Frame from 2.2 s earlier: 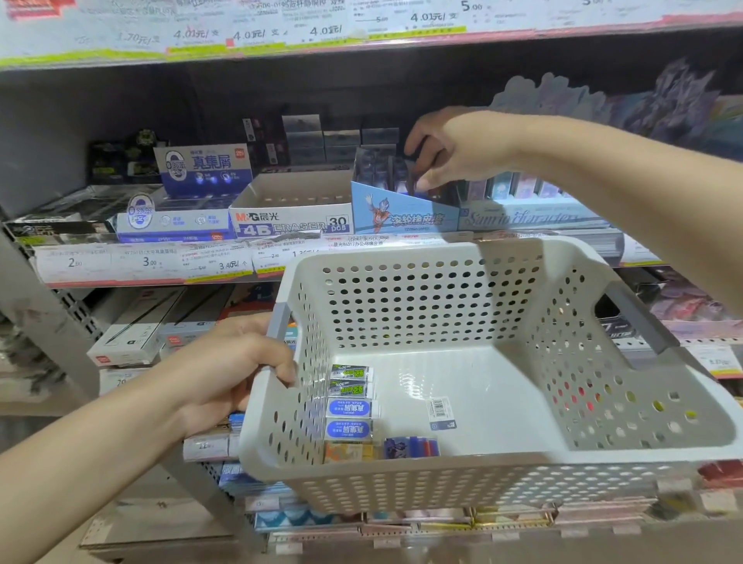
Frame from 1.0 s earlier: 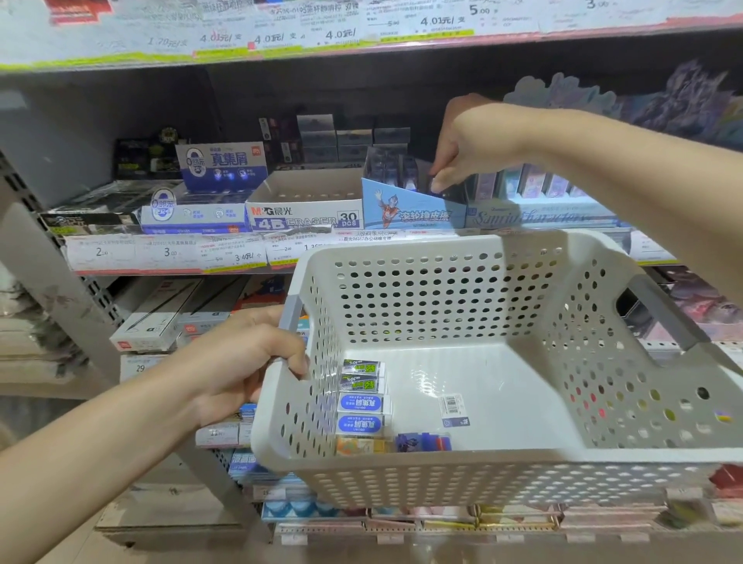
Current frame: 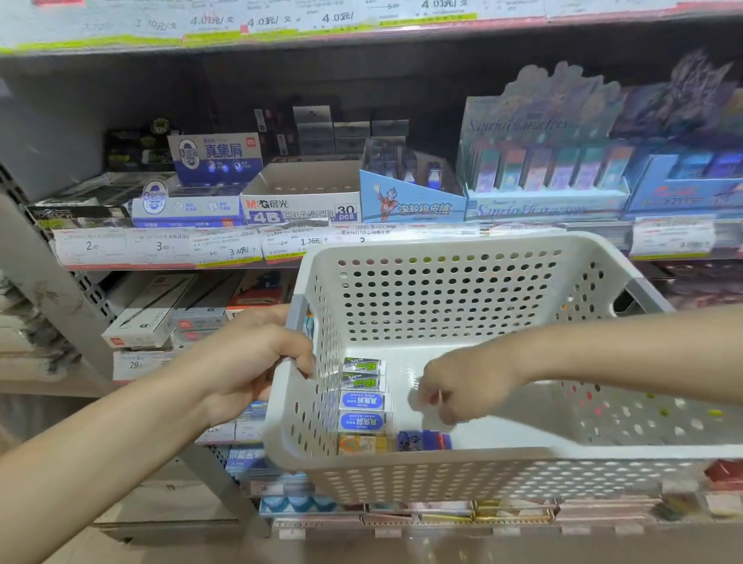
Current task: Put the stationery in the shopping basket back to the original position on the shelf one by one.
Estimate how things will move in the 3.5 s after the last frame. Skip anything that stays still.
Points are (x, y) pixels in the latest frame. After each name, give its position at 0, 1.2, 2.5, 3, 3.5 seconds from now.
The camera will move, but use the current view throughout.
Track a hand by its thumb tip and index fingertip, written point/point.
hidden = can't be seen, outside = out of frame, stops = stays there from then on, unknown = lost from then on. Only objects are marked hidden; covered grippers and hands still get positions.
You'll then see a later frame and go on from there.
blue roller eraser: (424, 441) (475, 153) (455, 177) stops
left hand: (302, 376)/(335, 346) (294, 379)/(319, 350) (293, 377)/(321, 346) (301, 378)/(334, 342) (306, 379)/(336, 347)
right hand: (449, 411)/(451, 405) (472, 142)/(471, 137) (457, 166)/(448, 163) (431, 388)/(444, 392) (441, 432)/(435, 442)

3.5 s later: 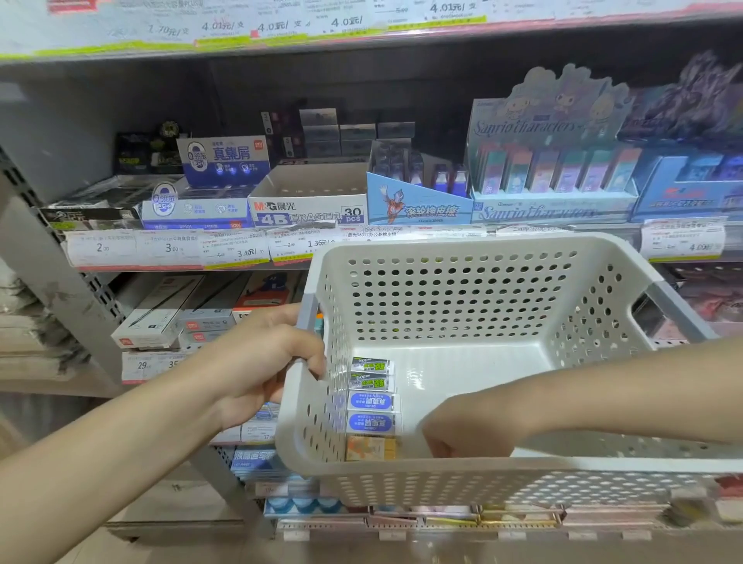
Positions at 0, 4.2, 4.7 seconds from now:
white perforated plastic basket: (493, 370) (484, 357) (482, 356)

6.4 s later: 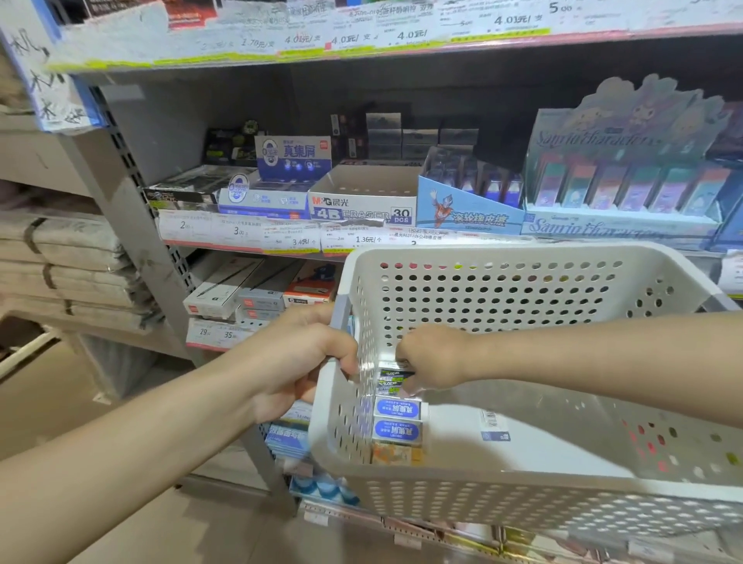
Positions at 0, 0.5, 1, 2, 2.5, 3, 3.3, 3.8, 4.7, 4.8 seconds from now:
white perforated plastic basket: (520, 384) (493, 396) (322, 387) (188, 372) (196, 349) (191, 342) (193, 339) (187, 338) (179, 336) (179, 336)
pair of black-and-green erasers: (394, 379) (378, 385) (275, 375) (188, 360) (189, 347) (138, 292) (147, 169) (211, 174) (196, 181) (195, 180)
pair of blue-and-white erasers: (397, 420) (377, 436) (224, 414) (104, 393) (112, 374) (104, 367) (105, 367) (99, 367) (92, 366) (92, 366)
yellow-orange erasers: (397, 455) (378, 474) (214, 447) (89, 423) (99, 402) (91, 393) (91, 394) (85, 395) (78, 393) (79, 393)
left hand: (354, 380)/(372, 350) (330, 400)/(363, 366) (182, 378)/(233, 350) (73, 355)/(123, 329) (85, 340)/(116, 318) (67, 334)/(119, 311) (61, 338)/(119, 313) (57, 339)/(111, 313) (54, 339)/(102, 315) (54, 339)/(100, 317)
right hand: (398, 388)/(421, 372) (379, 385)/(388, 371) (288, 396)/(291, 371) (202, 376)/(209, 365) (210, 363)/(209, 354) (154, 320)/(153, 308) (148, 183)/(160, 178) (194, 176)/(215, 178) (210, 182)/(191, 181) (211, 183)/(198, 178)

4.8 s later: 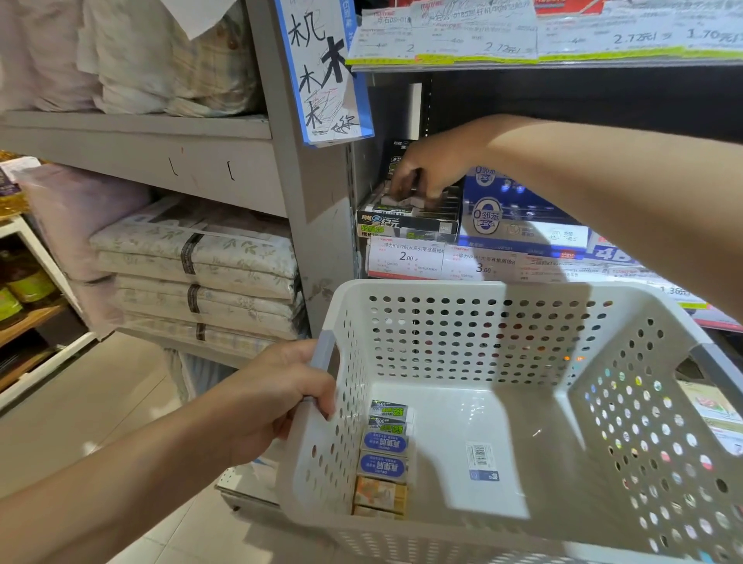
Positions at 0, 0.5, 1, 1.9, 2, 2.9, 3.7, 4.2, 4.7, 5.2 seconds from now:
white perforated plastic basket: (511, 423) (513, 424) (518, 428) (526, 432) (525, 432) (530, 436) (530, 437) (526, 438) stops
pair of black-and-green erasers: (388, 417) (389, 418) (393, 423) (398, 426) (397, 425) (404, 427) (420, 422) (422, 427) (421, 423) (433, 187)
pair of blue-and-white erasers: (383, 454) (385, 456) (389, 460) (393, 464) (393, 464) (398, 464) (399, 467) (394, 470) (390, 469) (387, 470)
yellow-orange erasers: (381, 495) (381, 498) (386, 504) (392, 506) (391, 507) (395, 506) (396, 509) (392, 511) (387, 513) (385, 513)
left hand: (330, 414)/(367, 381) (330, 415)/(368, 379) (332, 422)/(368, 383) (337, 422)/(376, 380) (337, 422)/(374, 381) (343, 421)/(383, 377) (345, 422)/(383, 379) (341, 420)/(378, 377) (337, 425)/(376, 379) (332, 426)/(372, 381)
right hand: (422, 204)/(397, 196) (428, 207)/(413, 190) (406, 207)/(397, 201) (397, 196)/(378, 185) (413, 201)/(379, 181) (424, 404)/(387, 406) (444, 418)/(394, 410) (451, 425)/(392, 413) (445, 439)/(408, 410) (427, 198)/(453, 202)

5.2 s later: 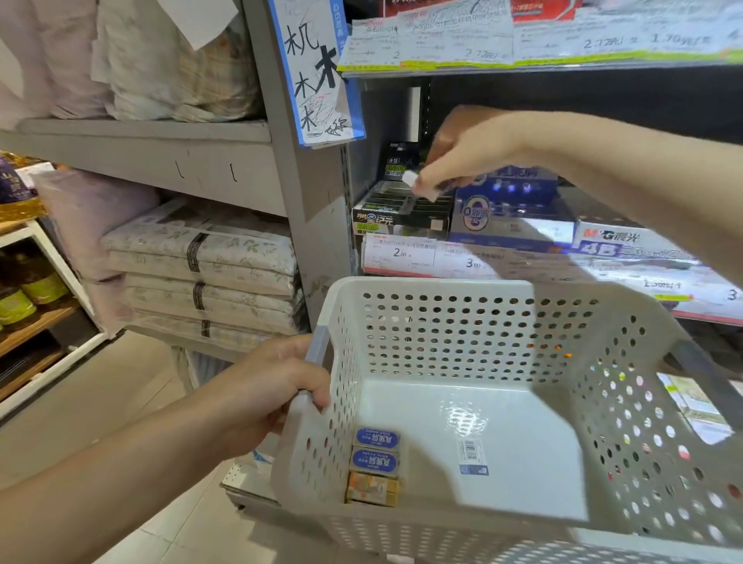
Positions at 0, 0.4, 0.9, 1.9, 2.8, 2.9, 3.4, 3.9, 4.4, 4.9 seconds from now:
white perforated plastic basket: (503, 419) (505, 411) (502, 406) (503, 412) (535, 420) (542, 422) (581, 424) (560, 406) (557, 400) (558, 397)
pair of black-and-green erasers: (423, 185) (429, 187) (423, 191) (429, 191) (433, 201) stops
pair of blue-and-white erasers: (376, 450) (381, 445) (382, 440) (381, 441) (396, 440) (402, 439) (428, 413) (504, 194) (492, 188) (506, 197)
pair of blue-and-white erasers: hidden hidden hidden hidden hidden hidden (440, 450) (428, 431) (428, 426) (429, 423)
yellow-orange erasers: (373, 490) (378, 487) (379, 482) (377, 479) (400, 484) (406, 485) (436, 480) (422, 462) (422, 459) (424, 456)
left hand: (324, 408)/(364, 369) (326, 409)/(367, 366) (331, 405)/(371, 362) (328, 401)/(365, 361) (353, 398)/(392, 369) (364, 404)/(399, 367) (385, 396)/(422, 363) (378, 387)/(415, 354) (373, 383)/(412, 352) (375, 378)/(411, 348)
right hand: (417, 196)/(443, 199) (405, 192)/(417, 183) (427, 196)/(415, 188) (415, 182)/(404, 182) (398, 466)/(401, 423) (406, 461)/(412, 424) (428, 436)/(450, 404) (507, 216)/(529, 204) (485, 207)/(480, 196) (499, 211)/(502, 206)

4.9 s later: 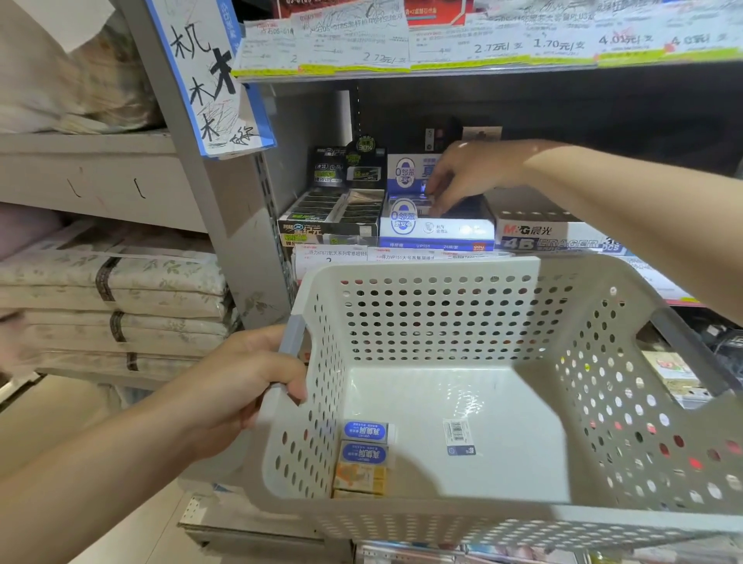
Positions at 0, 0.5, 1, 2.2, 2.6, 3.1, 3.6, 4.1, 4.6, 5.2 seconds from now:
white perforated plastic basket: (486, 397) (489, 400) (485, 408) (487, 411) (493, 398) (501, 396) (498, 395) (502, 394) (500, 392) (492, 400)
pair of blue-and-white erasers: (365, 442) (367, 444) (362, 447) (373, 428) (410, 230) (455, 201) (454, 203) (454, 205) (456, 208) hidden
yellow-orange erasers: (360, 478) (362, 480) (357, 480) (356, 490) (364, 472) (370, 471) (367, 471) (372, 467) (370, 465) (362, 472)
left hand: (304, 403)/(343, 364) (306, 406)/(344, 364) (306, 404)/(348, 358) (306, 411)/(345, 366) (309, 398)/(350, 356) (318, 395)/(358, 354) (316, 394)/(358, 350) (321, 389)/(357, 348) (317, 388)/(355, 349) (315, 395)/(355, 353)
right hand: (427, 212)/(430, 208) (421, 209)/(423, 197) (369, 408)/(372, 403) (385, 447)/(391, 407) (425, 259)/(424, 237) (462, 211)/(475, 196) (464, 212)/(462, 192) (463, 204)/(458, 203) (443, 205)/(454, 201) (438, 184)/(433, 197)

